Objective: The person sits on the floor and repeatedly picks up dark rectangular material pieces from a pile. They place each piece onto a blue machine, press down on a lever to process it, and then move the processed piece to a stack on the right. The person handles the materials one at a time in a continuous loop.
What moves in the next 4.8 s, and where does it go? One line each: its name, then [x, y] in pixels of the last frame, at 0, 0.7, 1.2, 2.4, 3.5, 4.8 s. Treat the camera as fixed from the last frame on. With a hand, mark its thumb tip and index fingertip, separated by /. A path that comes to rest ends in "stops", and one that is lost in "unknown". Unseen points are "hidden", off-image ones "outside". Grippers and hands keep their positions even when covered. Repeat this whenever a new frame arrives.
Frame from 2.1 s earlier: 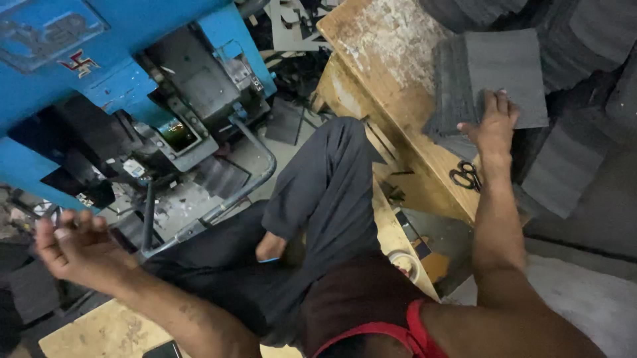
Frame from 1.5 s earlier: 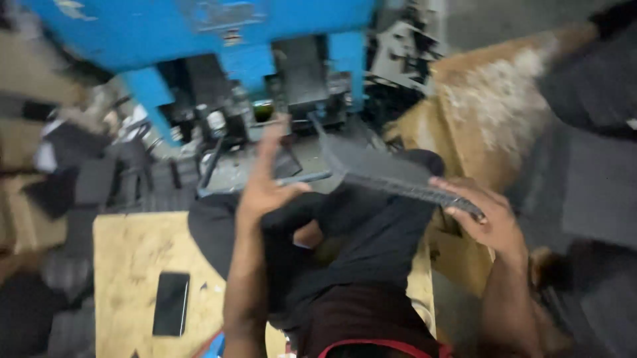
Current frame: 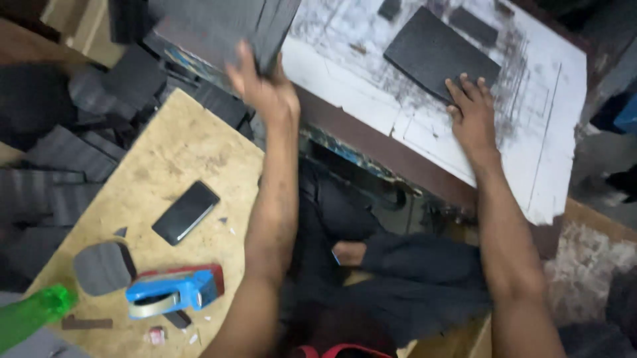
dark grey foam sheet: [227, 25] [374, 83] hidden hidden hidden hidden
dark grey foam sheet: [440, 56] [482, 55] hidden hidden [413, 17] [357, 121]
dark grey foam sheet: hidden hidden outside [495, 307] [479, 126] hidden
left hand: [244, 55]/[237, 44] [299, 76]/[292, 51] [268, 64]/[281, 69] [429, 268]/[466, 234] outside [289, 99]/[281, 79]
right hand: [451, 107]/[448, 81] [485, 215]/[497, 199] outside [528, 344]/[555, 329] [476, 178]/[508, 156] [545, 272]/[577, 257]

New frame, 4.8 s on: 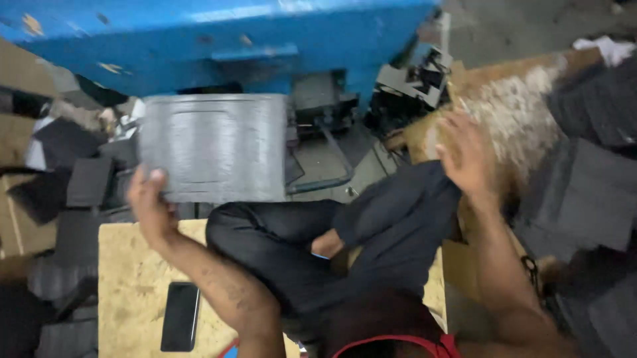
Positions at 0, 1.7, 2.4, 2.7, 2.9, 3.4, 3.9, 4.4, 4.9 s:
dark grey foam sheet: hidden [269, 55] [40, 157] [61, 152] [69, 150] hidden hidden hidden hidden
dark grey foam sheet: [600, 197] [517, 126] [238, 47] [229, 43] [220, 50] hidden hidden hidden hidden
dark grey foam sheet: hidden hidden hidden hidden hidden [545, 186] [616, 202] [613, 173] [395, 195]
left hand: [139, 172]/[128, 161] [221, 64]/[216, 64] [94, 158]/[78, 163] [100, 170]/[81, 173] [101, 170]/[84, 170] [18, 283]/outside [208, 155]/[192, 144] [310, 183]/[271, 147] [346, 229]/[331, 205]
right hand: [438, 149]/[446, 121] [509, 173]/[535, 153] [310, 68]/[286, 51] [296, 65]/[272, 46] [283, 78]/[277, 30] [487, 157]/[509, 133] [554, 222]/[609, 214] [611, 254]/[634, 239] [408, 267]/[418, 227]

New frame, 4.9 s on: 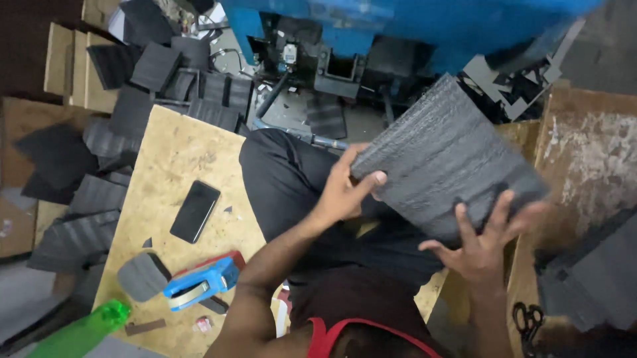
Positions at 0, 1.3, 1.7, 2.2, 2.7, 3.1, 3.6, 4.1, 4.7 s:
dark grey foam sheet: hidden [100, 26] outside hidden hidden hidden hidden hidden hidden
dark grey foam sheet: [450, 161] outside outside hidden hidden hidden hidden outside [182, 9]
dark grey foam sheet: [607, 278] [607, 278] [607, 278] [607, 278] outside outside [478, 151] [478, 107] [371, 18]
left hand: [383, 177]/[378, 150] [160, 56]/[157, 55] [173, 50]/[176, 45] [163, 73]/[117, 75] [324, 57]/[322, 39] [391, 121]/[371, 68] [397, 144]/[398, 120] outside [199, 33]/[183, 31]
right hand: [424, 241]/[456, 205] [386, 8]/outside [381, 3]/outside [563, 183]/[617, 176] [606, 267]/outside [619, 280]/outside [447, 211]/[464, 190] [468, 177]/[492, 169] [446, 86]/[442, 60]

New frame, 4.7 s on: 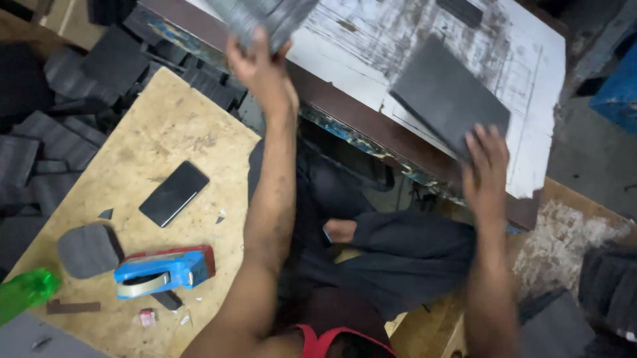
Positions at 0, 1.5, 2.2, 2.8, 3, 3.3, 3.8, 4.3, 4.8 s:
dark grey foam sheet: [450, 97] hidden hidden hidden [440, 72] [434, 52] [353, 10] [188, 3] [351, 86]
dark grey foam sheet: [552, 328] outside outside [504, 246] [496, 191] [492, 119] [450, 122] [404, 17] hidden
left hand: [261, 39]/[242, 29] [288, 61]/[301, 64] [349, 97]/[339, 72] [451, 236]/[466, 186] [441, 179]/[444, 143] [407, 64]/[383, 32] [326, 18]/[302, 8] [204, 49]/[193, 49] [269, 70]/[271, 57]
right hand: [463, 164]/[468, 142] [527, 349]/outside outside [511, 306]/[564, 299] [459, 252]/[482, 229] [485, 182]/[504, 166] [461, 172]/[469, 154] [422, 70]/[421, 48] [472, 177]/[483, 158]

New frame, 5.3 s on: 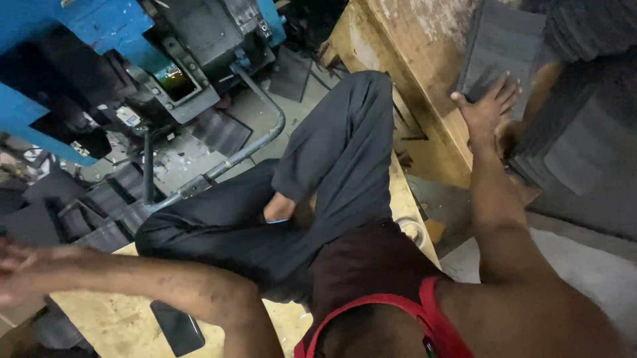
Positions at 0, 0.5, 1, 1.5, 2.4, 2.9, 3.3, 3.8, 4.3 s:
dark grey foam sheet: hidden hidden hidden [67, 41] outside outside outside hidden hidden
dark grey foam sheet: [506, 55] [526, 29] [247, 129] [126, 83] [19, 29] [6, 62] hidden hidden hidden
dark grey foam sheet: hidden hidden [444, 114] [444, 114] [444, 114] [444, 114] [444, 114] [523, 44] [489, 11]
left hand: outside [13, 206]/outside [239, 148]/[190, 101] [27, 65]/[4, 81] outside outside outside [33, 206]/[12, 200] [117, 191]/[77, 181]
right hand: [451, 95]/[510, 70] [502, 74]/[535, 62] [349, 148]/[400, 74] [230, 110]/[212, 74] [104, 32]/[72, 14] [101, 100]/[75, 74] [356, 69]/[360, 43] [460, 81]/[508, 57] [494, 79]/[521, 53]

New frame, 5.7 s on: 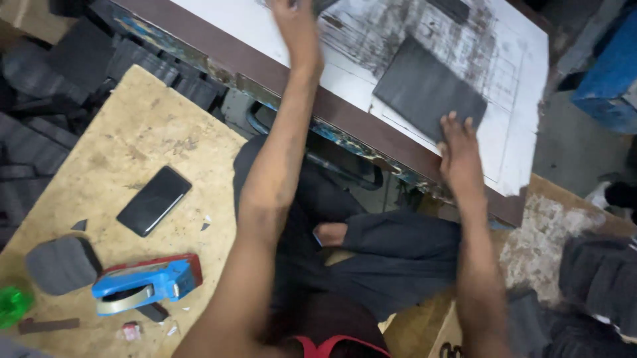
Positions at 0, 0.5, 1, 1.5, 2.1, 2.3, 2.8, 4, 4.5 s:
dark grey foam sheet: [323, 5] [165, 6] [362, 117] hidden hidden hidden hidden hidden hidden
dark grey foam sheet: [430, 92] [414, 23] [455, 40] hidden hidden hidden hidden [207, 3] [370, 102]
dark grey foam sheet: hidden hidden [551, 343] outside outside [553, 295] [525, 189] [419, 11] [457, 60]
left hand: outside [182, 51]/[168, 42] [273, 77]/[276, 59] [258, 67]/[278, 60] [370, 105]/[366, 81] [414, 192]/[428, 132] [451, 176]/[457, 148] [220, 50]/[205, 41] [304, 82]/[301, 60]
right hand: [442, 144]/[444, 119] [427, 69]/[430, 45] [455, 173]/[466, 154] [499, 333]/outside outside [524, 356]/[543, 346] [442, 244]/[485, 229] [431, 67]/[433, 38] [451, 198]/[455, 184]

